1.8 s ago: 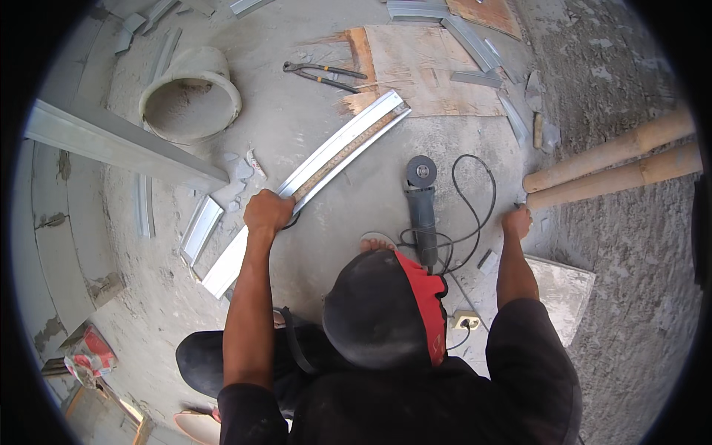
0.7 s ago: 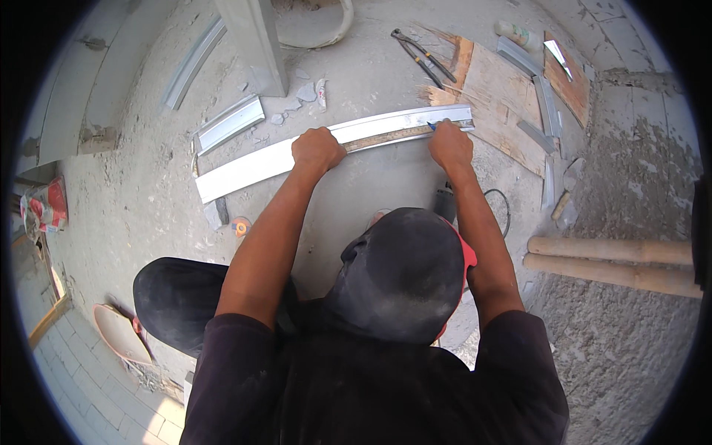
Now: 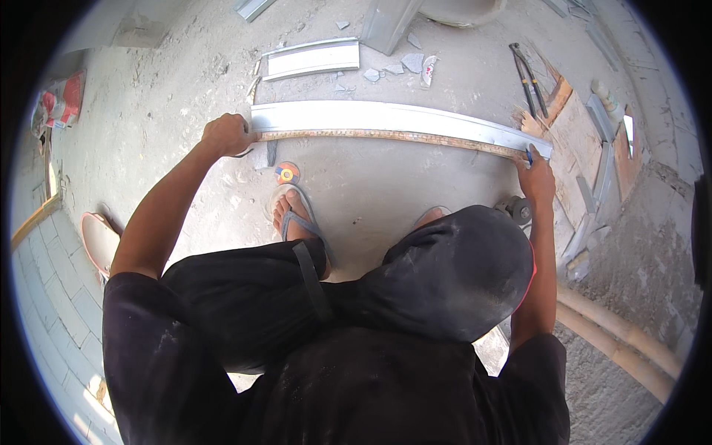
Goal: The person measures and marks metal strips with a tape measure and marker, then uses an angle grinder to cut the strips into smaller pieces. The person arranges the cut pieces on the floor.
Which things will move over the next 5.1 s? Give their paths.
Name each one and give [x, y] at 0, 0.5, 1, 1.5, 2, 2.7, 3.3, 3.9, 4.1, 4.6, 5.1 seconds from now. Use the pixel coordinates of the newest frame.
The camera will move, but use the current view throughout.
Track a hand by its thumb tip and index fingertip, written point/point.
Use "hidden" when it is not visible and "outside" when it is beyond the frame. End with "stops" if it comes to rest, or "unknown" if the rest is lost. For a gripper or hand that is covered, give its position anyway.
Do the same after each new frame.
yellow and black tape measure: [239, 139] [245, 133] [238, 132] [221, 136] [227, 134] [223, 135] stops
blue marker: [528, 157] [453, 120] [430, 140] [426, 140] [430, 132] [550, 156] [523, 160] [523, 168] [520, 165] [523, 168] [530, 187]
left hand: [258, 135]/[240, 139] [262, 129]/[246, 130] [253, 138]/[244, 132] [238, 137]/[227, 139] [244, 132]/[233, 136] [238, 132]/[231, 130] stops
right hand: [521, 160]/[532, 148] [446, 124]/[441, 104] [438, 117]/[431, 114] [435, 118]/[427, 115] [446, 121]/[430, 111] [539, 147]/[536, 136] [518, 156]/[506, 154] [517, 157]/[511, 154] [510, 154]/[506, 152] [516, 157]/[511, 155] [526, 175]/[519, 173]

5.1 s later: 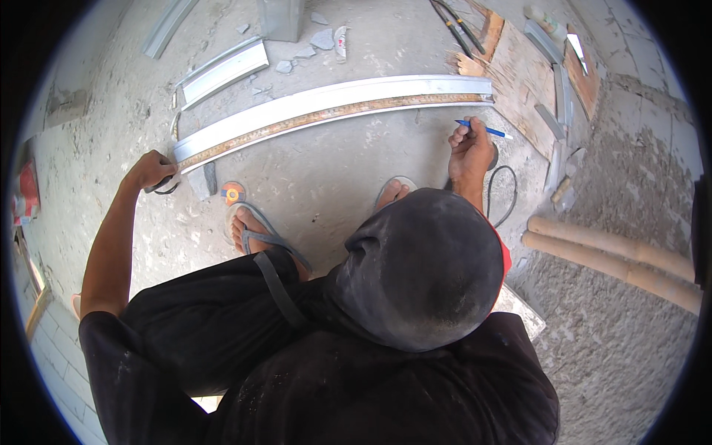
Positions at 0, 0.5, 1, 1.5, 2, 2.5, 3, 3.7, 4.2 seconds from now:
blue marker: [484, 129] [484, 134] [465, 98] [404, 76] [350, 84] [360, 83] [361, 78] [378, 71] [363, 84]
right hand: [476, 118]/[468, 118] [476, 123]/[468, 124] [443, 94]/[442, 94] [380, 89]/[381, 89] [331, 99]/[332, 98] [338, 95]/[337, 98] [338, 90]/[339, 94] [351, 83]/[351, 84] [342, 99]/[343, 97]

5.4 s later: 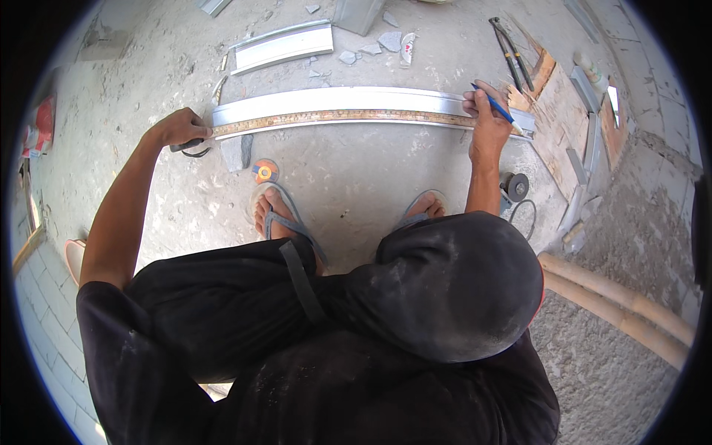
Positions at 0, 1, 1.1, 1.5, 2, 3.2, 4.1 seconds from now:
yellow and black tape measure: [190, 141] [199, 118] [198, 120] [218, 120] [233, 132] [193, 135] [198, 134]
blue marker: [496, 107] [600, 148] [594, 129] [426, 112] [400, 127] [409, 125] [409, 127]
left hand: [207, 136]/[198, 138] [223, 119]/[209, 122] [220, 122]/[206, 124] [241, 113]/[228, 118] [246, 128]/[233, 132] [208, 130]/[192, 139] [219, 130]/[198, 136]
right hand: [477, 92]/[476, 85] [592, 124]/[596, 131] [583, 110]/[588, 111] [408, 97]/[412, 90] [388, 126]/[392, 105] [396, 120]/[399, 106] [395, 122]/[398, 108]

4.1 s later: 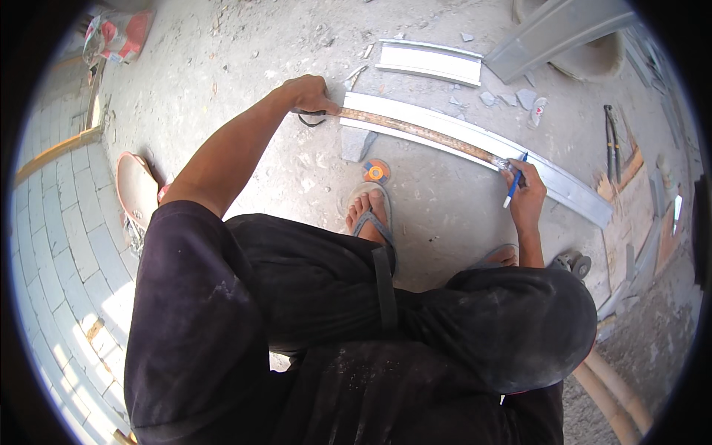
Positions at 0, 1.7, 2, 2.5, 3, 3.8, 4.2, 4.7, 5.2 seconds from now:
yellow and black tape measure: [315, 108] [468, 154] [468, 148] [453, 146] [451, 144] [444, 139] stops
blue marker: [515, 181] [609, 232] [603, 229] [595, 226] [595, 225] stops
left hand: [339, 113]/[313, 110] [490, 158]/[466, 138] [492, 155]/[468, 134] [479, 155]/[454, 130] [481, 154]/[452, 127] [473, 148]/[445, 124] [472, 151]/[446, 128] stops
right hand: [504, 173]/[512, 161] [604, 226]/[610, 216] [599, 222]/[604, 215] [591, 217]/[598, 209] stops

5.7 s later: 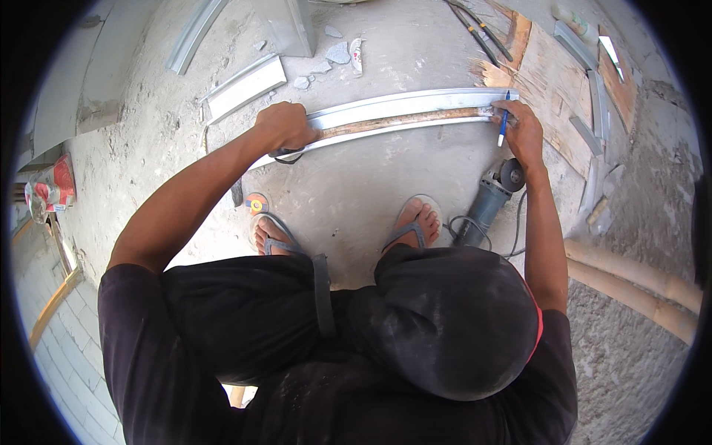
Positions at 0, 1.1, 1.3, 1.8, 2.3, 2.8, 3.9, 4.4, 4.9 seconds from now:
yellow and black tape measure: [291, 145] [316, 139] [316, 140] [314, 139] [305, 140] [235, 181] [175, 160] hidden hidden
blue marker: [504, 120] [524, 120] [527, 120] [526, 121] [527, 121] [448, 127] [441, 153] [493, 237] [490, 122]
long silver metal strip: [198, 32] [198, 32] [198, 32] [198, 32] [198, 32] [198, 32] [198, 32] outside [154, 128]
left hand: [320, 136]/[292, 131] [341, 127]/[312, 122] [340, 127]/[312, 123] [334, 129]/[314, 123] [334, 128]/[302, 125] [270, 184]/[241, 181] [182, 130]/[162, 129] [226, 37]/[203, 25] [167, 237]/[161, 228]
right hand: [495, 117]/[496, 103] [517, 116]/[518, 103] [521, 116]/[522, 102] [520, 116]/[521, 103] [521, 120]/[526, 105] [430, 111]/[435, 96] [419, 143]/[420, 139] [477, 222]/[479, 219] [464, 97]/[458, 85]

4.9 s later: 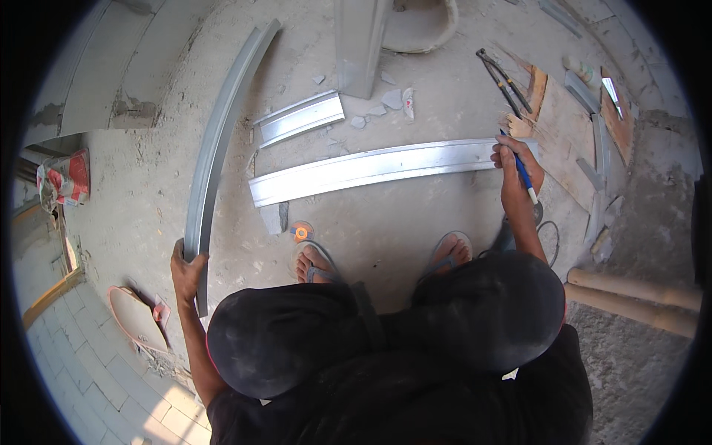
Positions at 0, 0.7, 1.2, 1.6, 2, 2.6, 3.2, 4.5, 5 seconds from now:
blue marker: [522, 170] [394, 196] [464, 115] [453, 114] [447, 112] [548, 122] [547, 135] [562, 135] [424, 126]
long silver metal strip: [219, 139] [341, 215] [404, 131] [388, 127] [404, 131] [382, 121] [390, 126] [394, 130] [392, 132]
left hand: [204, 254]/[196, 243] [250, 308]/[233, 276] [323, 152]/[301, 134] [333, 150]/[314, 121] [315, 137]/[310, 125] [248, 168]/[252, 164] [252, 174]/[251, 173] [380, 156]/[375, 119] [377, 153]/[376, 118]
right hand: [503, 150]/[498, 139] [393, 222]/[365, 190] [455, 133]/[448, 113] [439, 119]/[440, 98] [429, 120]/[435, 105] [536, 115]/[544, 113] [535, 129]/[542, 124] [554, 120]/[551, 114] [408, 139]/[407, 139]

